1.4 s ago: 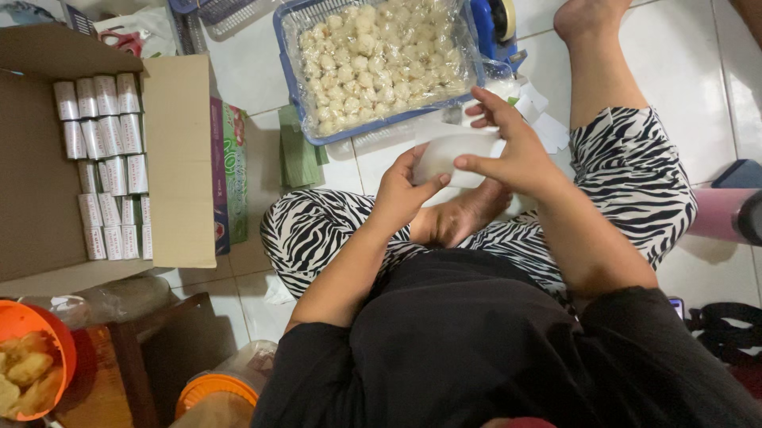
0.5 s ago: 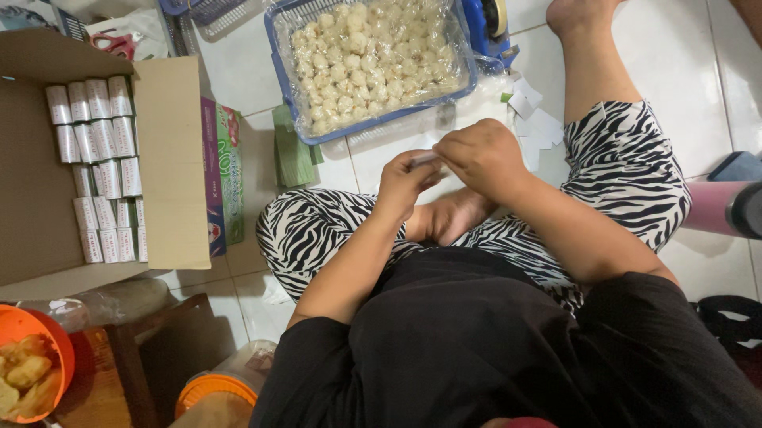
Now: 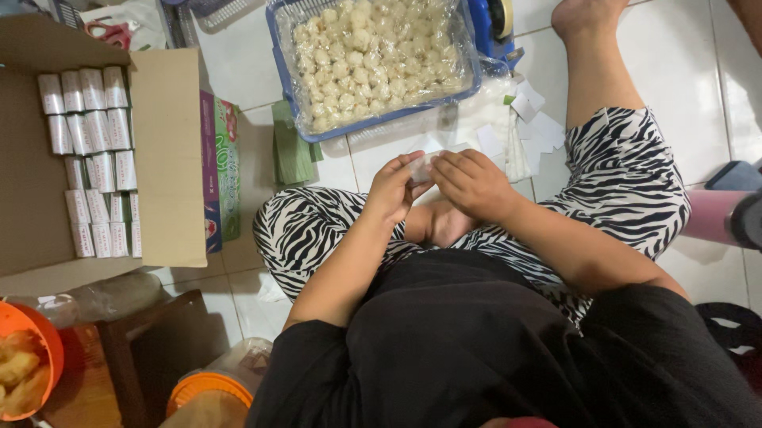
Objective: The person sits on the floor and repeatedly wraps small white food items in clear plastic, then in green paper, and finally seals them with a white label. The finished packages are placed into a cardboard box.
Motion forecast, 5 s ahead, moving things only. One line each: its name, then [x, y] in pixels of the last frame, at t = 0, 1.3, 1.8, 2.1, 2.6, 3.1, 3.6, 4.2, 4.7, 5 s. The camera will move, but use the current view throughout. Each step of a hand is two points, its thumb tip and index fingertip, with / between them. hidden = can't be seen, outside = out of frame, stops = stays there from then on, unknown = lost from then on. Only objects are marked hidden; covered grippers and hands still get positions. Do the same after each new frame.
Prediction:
translucent plastic sheet: [425, 169] [420, 153] [408, 138] [423, 144] [428, 159] [426, 157] hidden hidden hidden hidden
small white food ball: hidden [415, 148] [405, 131] [420, 134] [425, 148] hidden hidden hidden hidden hidden
green paper wrapper: [292, 144] [267, 129] [405, 142] [425, 150] [426, 155] [431, 177] [454, 161] [451, 171] [448, 182] [435, 172]
left hand: [415, 162]/[421, 154] [258, 111]/[250, 107] [387, 144]/[402, 128] [425, 148]/[425, 134] [420, 151]/[427, 143] [425, 162]/[431, 152] [441, 178]/[446, 160] [445, 177]/[449, 169] [437, 177]/[441, 168] [428, 175]/[437, 161]
right hand: [446, 184]/[433, 167] [420, 153]/[424, 139] [412, 142]/[416, 121] [434, 146]/[435, 128] [455, 148]/[458, 118] [445, 190]/[422, 183] [447, 174]/[451, 152] [458, 174]/[455, 162] [461, 174]/[451, 162] [454, 176]/[444, 169]

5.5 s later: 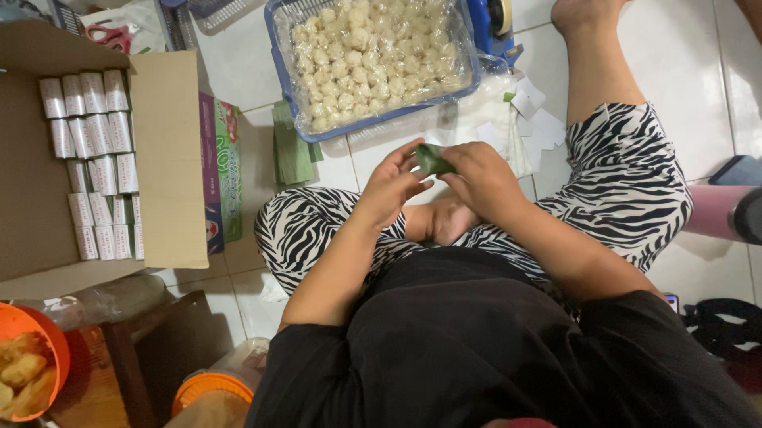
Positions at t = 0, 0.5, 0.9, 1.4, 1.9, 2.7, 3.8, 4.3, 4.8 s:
green paper wrapper: [433, 160] [449, 153] [473, 143] [465, 148] [452, 149] [444, 155] [405, 159] stops
clear glossy plastic film: hidden [422, 170] [422, 170] [427, 160] [446, 159] [449, 158] [424, 155] stops
left hand: [420, 175]/[424, 143] [423, 157]/[417, 142] [415, 160]/[406, 153] [402, 148]/[404, 134] [444, 164]/[438, 145] [442, 159]/[435, 139] [399, 159]/[396, 143] [404, 159]/[396, 141] [401, 157]/[389, 139]
right hand: [445, 177]/[442, 151] [456, 155]/[450, 148] [477, 143]/[473, 136] [470, 147]/[468, 143] [456, 147]/[450, 139] [455, 156]/[444, 147] [477, 143]/[489, 126] [493, 123]/[494, 120] [491, 122]/[492, 124]

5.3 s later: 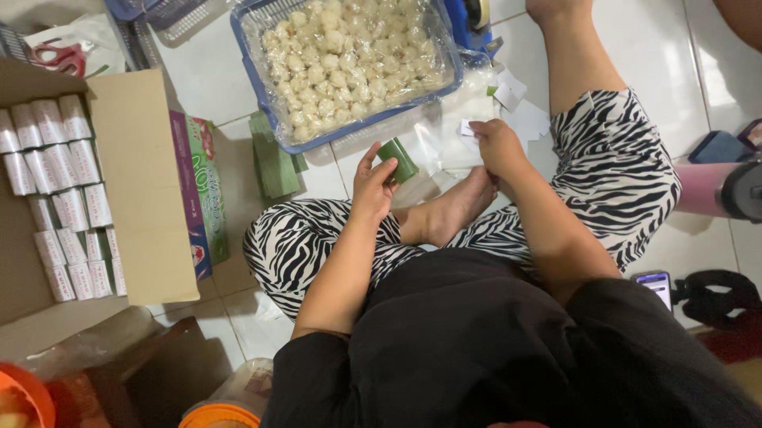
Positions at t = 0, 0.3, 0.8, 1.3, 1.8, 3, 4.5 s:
green paper wrapper: [398, 160] [401, 160] [403, 162] [404, 164] [404, 166] [406, 164] [414, 167]
clear glossy plastic film: [414, 156] [415, 155] [416, 156] [413, 161] [411, 163] [411, 163] [418, 173]
white label with red print: [468, 127] [429, 159] [422, 155] [412, 160] [408, 164] [408, 164] [413, 175]
left hand: [393, 162]/[380, 143] [395, 163]/[383, 142] [402, 163]/[381, 140] [404, 165]/[381, 142] [404, 164]/[384, 143] [407, 165]/[396, 144] [418, 170]/[405, 153]
right hand: [478, 132]/[471, 118] [438, 158]/[433, 156] [427, 156]/[431, 157] [423, 159]/[425, 154] [419, 163]/[421, 158] [418, 165]/[420, 160] [422, 184]/[429, 134]

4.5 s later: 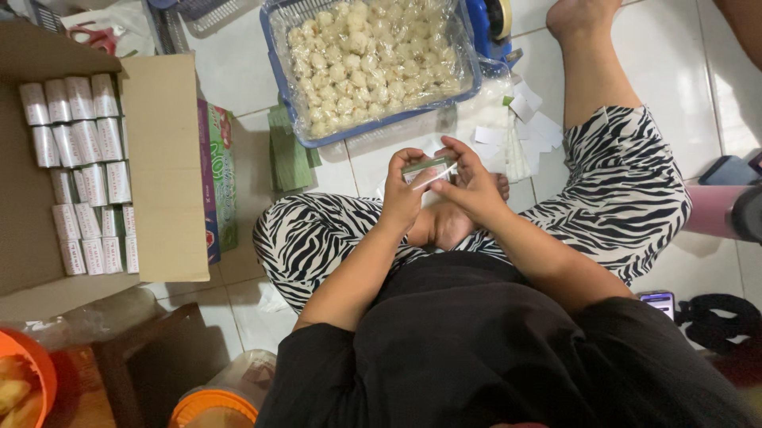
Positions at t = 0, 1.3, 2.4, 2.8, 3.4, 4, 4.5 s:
green paper wrapper: [429, 168] [428, 174] [417, 172] [419, 176] [418, 172] [406, 163] [397, 155]
clear glossy plastic film: [432, 174] [433, 174] [417, 172] [419, 176] [418, 172] [406, 163] [397, 155]
left hand: [432, 171]/[421, 153] [423, 168]/[424, 162] [426, 185]/[417, 164] [426, 185]/[409, 153] [420, 181]/[408, 160] [408, 170]/[395, 148] [397, 163]/[383, 140]
right hand: [436, 184]/[446, 137] [436, 188]/[450, 173] [436, 180]/[429, 161] [434, 177]/[435, 147] [453, 142]/[452, 126] [505, 40]/[508, 43] [512, 73]/[513, 75]

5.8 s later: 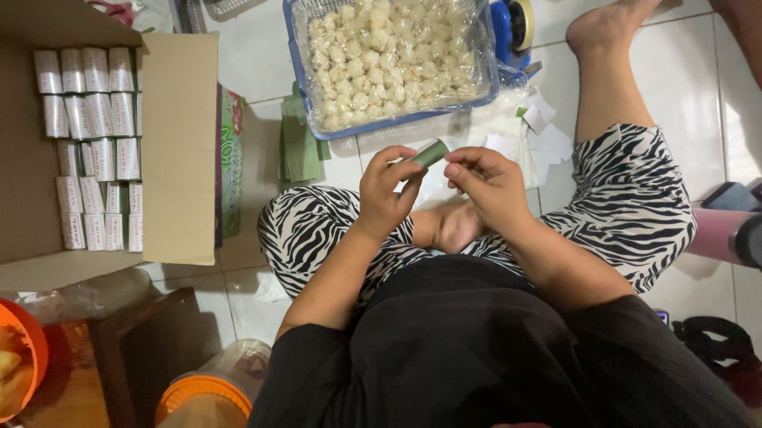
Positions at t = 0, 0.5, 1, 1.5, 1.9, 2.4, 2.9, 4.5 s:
green paper wrapper: [425, 158] [426, 160] [427, 182] [439, 179] [439, 185] [440, 185] [437, 179] hidden
clear glossy plastic film: [425, 158] [426, 160] [427, 182] [439, 179] [439, 185] [440, 185] [437, 179] hidden
left hand: [422, 172]/[416, 162] [421, 178]/[422, 168] [428, 194]/[419, 169] [430, 210]/[426, 171] [435, 212]/[427, 160] [435, 209]/[435, 166] [439, 202]/[438, 158] [161, 97]/[103, 92]
right hand: [452, 171]/[453, 151] [436, 171]/[452, 133] [447, 199]/[441, 149] [452, 202]/[454, 158] [450, 206]/[458, 162] [450, 206]/[472, 175] [445, 202]/[457, 172] [503, 146]/[535, 139]

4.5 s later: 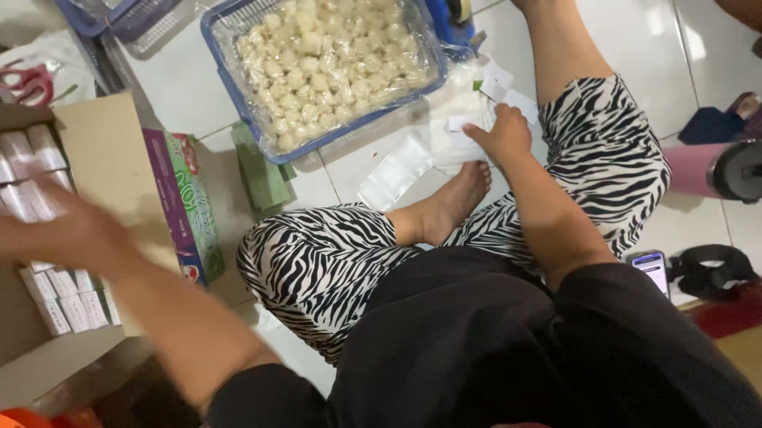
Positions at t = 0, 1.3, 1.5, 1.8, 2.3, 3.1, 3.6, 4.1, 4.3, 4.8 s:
translucent plastic sheet: [456, 128] [459, 127] [452, 124] [454, 137] [429, 161] outside [279, 39] [285, 45] [289, 54] [361, 161]
left hand: [91, 174]/[25, 187] [444, 124]/[434, 128] [434, 124]/[427, 126] [454, 113]/[451, 121] [419, 138]/[433, 134] [339, 141]/[363, 149] [399, 155]/[406, 164] [406, 162]/[408, 166] [407, 162]/[407, 164] [317, 141]/[342, 120]
right hand: [465, 126]/[497, 110] [475, 117]/[497, 98] [467, 120]/[485, 94] [444, 151]/[463, 110] [443, 172]/[446, 138] [380, 12]/outside [295, 57]/[284, 27] [299, 74]/[297, 35] [309, 74]/[302, 49] [355, 137]/[341, 134]

